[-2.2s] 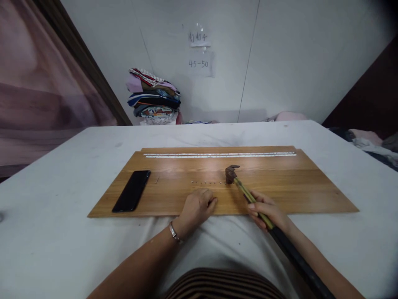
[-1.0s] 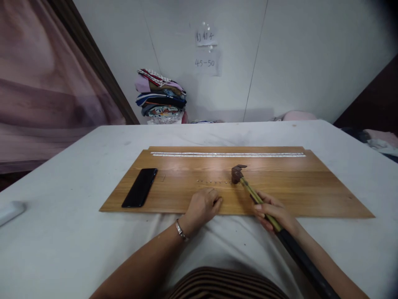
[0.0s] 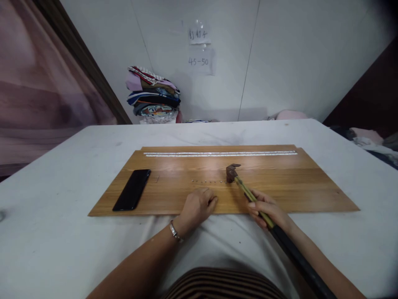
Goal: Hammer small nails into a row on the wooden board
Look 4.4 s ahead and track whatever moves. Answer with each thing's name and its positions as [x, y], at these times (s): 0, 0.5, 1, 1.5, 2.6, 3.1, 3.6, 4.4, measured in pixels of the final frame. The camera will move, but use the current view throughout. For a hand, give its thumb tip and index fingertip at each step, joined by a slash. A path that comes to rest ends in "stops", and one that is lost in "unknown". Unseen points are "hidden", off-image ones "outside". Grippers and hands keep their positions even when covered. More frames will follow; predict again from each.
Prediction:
left hand: [215, 198]/[211, 203] [215, 198]/[211, 203] [215, 199]/[211, 204] [162, 177]/[160, 179] [167, 188]/[174, 189] [167, 185]/[166, 189] [168, 185]/[168, 187] [169, 188]/[169, 193]
right hand: [248, 204]/[248, 200] [248, 204]/[245, 198] [249, 204]/[248, 203] [249, 203]/[249, 205] [249, 203]/[251, 206] [251, 204]/[240, 190] [251, 203]/[240, 191] [250, 202]/[247, 198]

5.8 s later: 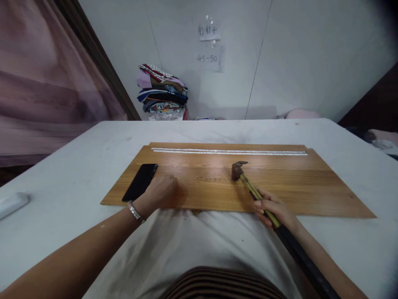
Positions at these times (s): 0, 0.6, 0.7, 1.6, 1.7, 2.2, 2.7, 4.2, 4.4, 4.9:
claw hammer with yellow and black handle: [269, 214] [270, 214] [271, 214] [277, 208] [278, 209] [277, 210] [277, 215] stops
small metal nail: hidden [176, 179] [187, 181] [240, 177] [241, 177] [240, 177] [239, 181] stops
left hand: [170, 182]/[173, 188] [175, 182]/[174, 184] [186, 183]/[185, 185] [239, 178]/[239, 180] [239, 179]/[239, 180] [240, 181]/[240, 182] [213, 197]/[211, 202] stops
right hand: [253, 202]/[255, 202] [255, 201]/[255, 201] [255, 200]/[256, 200] [265, 195]/[262, 189] [264, 195]/[261, 189] [263, 197]/[260, 189] [263, 202]/[261, 197] [261, 204]/[259, 198] stops

